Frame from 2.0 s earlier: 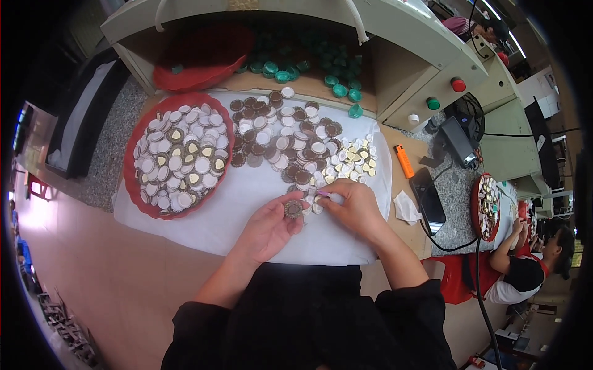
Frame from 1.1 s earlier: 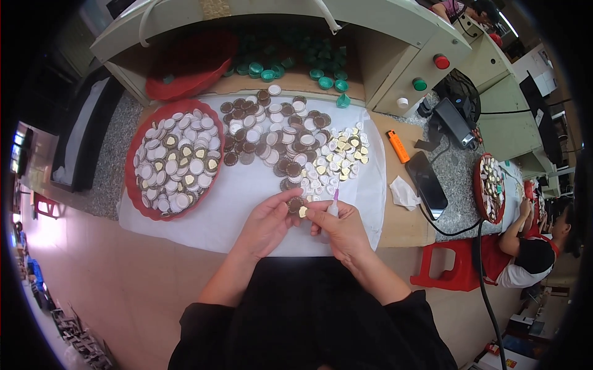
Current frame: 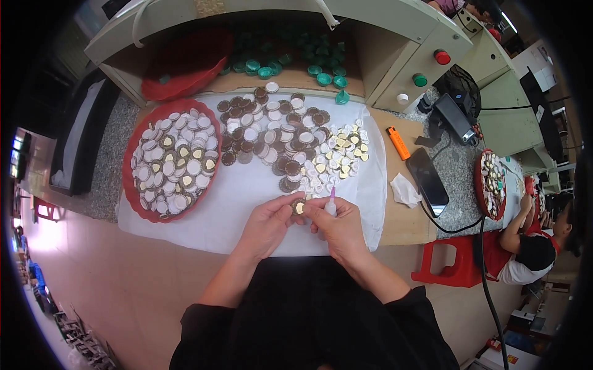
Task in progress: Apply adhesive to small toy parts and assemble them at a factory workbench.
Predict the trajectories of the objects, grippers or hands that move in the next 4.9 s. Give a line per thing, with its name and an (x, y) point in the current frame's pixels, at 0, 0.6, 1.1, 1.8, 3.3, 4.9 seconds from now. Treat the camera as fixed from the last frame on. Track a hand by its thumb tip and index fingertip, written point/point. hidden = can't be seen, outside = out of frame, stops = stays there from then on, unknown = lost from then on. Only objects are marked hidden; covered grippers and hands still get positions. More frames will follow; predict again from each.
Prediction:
small glue bottle with purple nozzle: (331, 207) (326, 205) (327, 206) (329, 208) (337, 197) (340, 208)
right hand: (309, 210)/(307, 207) (307, 205)/(305, 202) (308, 210)/(309, 206) (309, 212)/(308, 209) (338, 201)/(340, 189) (339, 213)/(343, 200)

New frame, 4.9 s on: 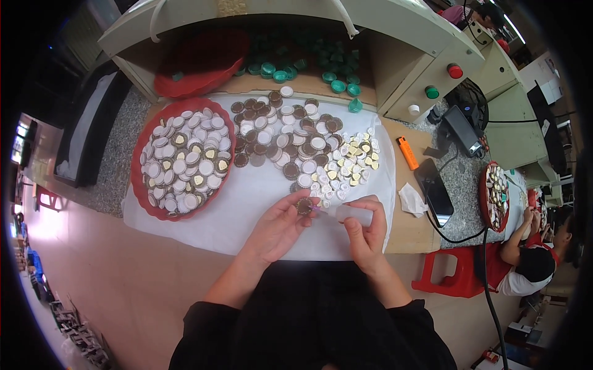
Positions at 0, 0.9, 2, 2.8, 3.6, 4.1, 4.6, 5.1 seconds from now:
small glue bottle with purple nozzle: (350, 215) (351, 219) (364, 203) (357, 207) (342, 213) stops
small gold heart piece: hidden hidden hidden (331, 211) (312, 218) stops
left hand: (294, 208)/(309, 193) (297, 209)/(307, 193) (281, 208)/(294, 190) (296, 213)/(308, 197) (303, 220)/(313, 204) stops
right hand: (349, 220)/(354, 207) (344, 226)/(355, 211) (350, 207)/(353, 202) (336, 215)/(336, 209) (321, 218)/(329, 214) (320, 217)/(330, 216) (317, 213)/(324, 207) (318, 218)/(317, 211)

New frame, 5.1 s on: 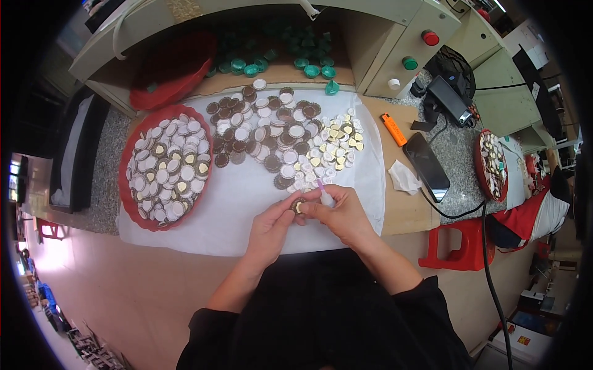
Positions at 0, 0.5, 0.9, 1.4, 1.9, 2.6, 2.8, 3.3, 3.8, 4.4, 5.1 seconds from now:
small glue bottle with purple nozzle: (326, 198) (327, 199) (325, 200) (326, 197) (328, 196) (331, 202) (331, 200) (338, 193) (349, 185) (345, 201) (337, 207)
left hand: (294, 213)/(300, 193) (300, 213)/(301, 193) (298, 210)/(302, 195) (293, 203)/(300, 189) (294, 205)/(304, 196) (220, 169)/(217, 157) (274, 172)/(272, 155) (293, 208)/(294, 200) (293, 202)/(307, 189) (282, 197)/(300, 187) (281, 197)/(301, 190)
right hand: (306, 208)/(304, 201) (306, 209)/(306, 206) (305, 208)/(310, 206) (307, 203)/(304, 201) (308, 206)/(305, 202) (331, 192)/(324, 183) (331, 193)/(324, 182) (341, 194)/(340, 180) (355, 189)/(353, 176) (343, 204)/(346, 191) (332, 214)/(339, 197)

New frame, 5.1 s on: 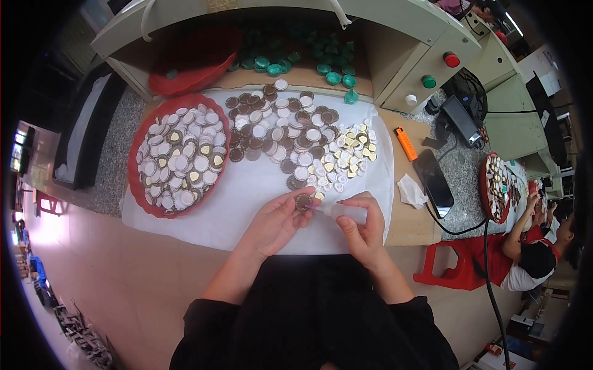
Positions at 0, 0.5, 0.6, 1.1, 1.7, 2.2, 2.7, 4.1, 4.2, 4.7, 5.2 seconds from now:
small glue bottle with purple nozzle: (347, 213) (349, 213) (349, 215) (363, 210) (347, 200) (334, 200) (337, 206) (331, 202) (330, 201) (333, 201) (347, 197)
round brown toy disc: (303, 201) (302, 200) (302, 200) (302, 200) (288, 195) (274, 191) (304, 207) (303, 205) (303, 205) (304, 204) (239, 185)
small gold heart piece: (319, 195) (319, 195) (319, 195) (319, 195) (319, 195) (314, 203) (308, 211) (303, 206) (302, 206) (304, 204) hidden
left hand: (293, 198)/(312, 193) (292, 198)/(310, 190) (292, 198)/(310, 190) (293, 199)/(310, 190) (275, 197)/(293, 183) (258, 196)/(276, 178) (292, 205)/(310, 196) (301, 213)/(309, 194) (300, 211)/(308, 196) (302, 205)/(312, 198) (243, 193)/(238, 177)
right hand: (341, 219)/(349, 204) (343, 218)/(353, 203) (342, 222)/(352, 206) (356, 218)/(364, 201) (340, 201)/(343, 199) (326, 201)/(330, 194) (316, 214)/(319, 203) (311, 207)/(311, 203) (311, 207)/(311, 203) (314, 207)/(312, 203) (329, 200)/(327, 200)

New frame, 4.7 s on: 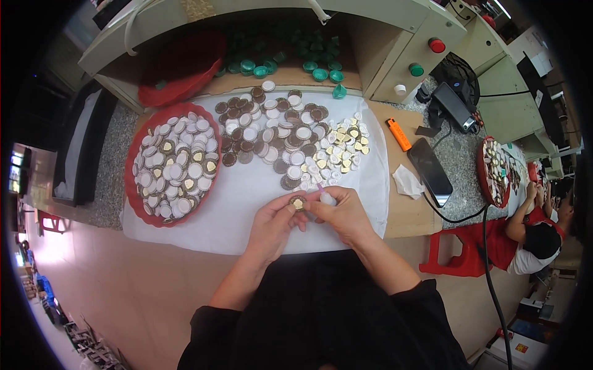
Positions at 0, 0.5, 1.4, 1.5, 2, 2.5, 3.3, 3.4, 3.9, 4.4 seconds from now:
small glue bottle with purple nozzle: (327, 198) (341, 193) (333, 198) (338, 197) (346, 190) (350, 192) (340, 203) stops
round brown toy disc: (298, 203) (232, 189) hidden hidden hidden hidden hidden hidden hidden hidden
round brown toy disc: (280, 166) (280, 166) (267, 173) (282, 193) (303, 199) (293, 195) stops
left hand: (296, 205)/(306, 197) (236, 197)/(230, 182) (276, 176)/(273, 168) (284, 197)/(289, 186) (296, 202)/(308, 185) (281, 195)/(298, 183) (282, 198)/(300, 185) (282, 198)/(300, 185) (284, 200)/(298, 184) (286, 201)/(299, 186)
right hand: (308, 206)/(307, 201) (323, 197)/(322, 197) (334, 195)/(331, 191) (338, 199)/(339, 189) (354, 195)/(349, 182) (350, 198)/(351, 185) (332, 210)/(341, 195) (333, 208)/(343, 194) unknown

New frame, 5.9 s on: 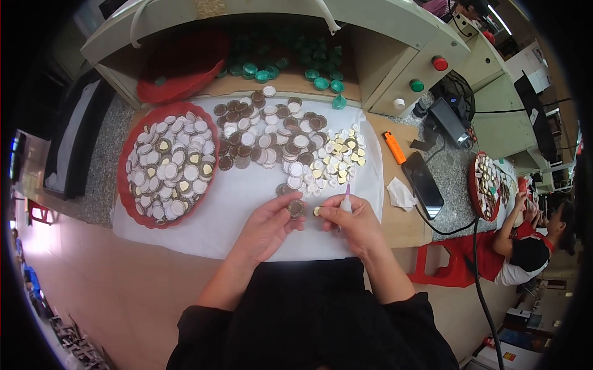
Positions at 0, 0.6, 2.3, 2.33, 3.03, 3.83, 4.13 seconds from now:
small glue bottle with purple nozzle: (346, 205) (330, 211) (326, 206) (326, 206) (325, 211) stops
small gold heart piece: (318, 211) (300, 216) (297, 212) stops
left hand: (288, 213)/(300, 197) (290, 216)/(304, 202) (298, 223)/(299, 197) (298, 222)/(300, 198) (296, 220)/(293, 201) (295, 213)/(300, 208) (293, 214)/(298, 211)
right hand: (326, 210)/(326, 207) (308, 215)/(311, 216) (303, 213)/(303, 207) (302, 213)/(303, 207) (305, 218)/(306, 216) stops

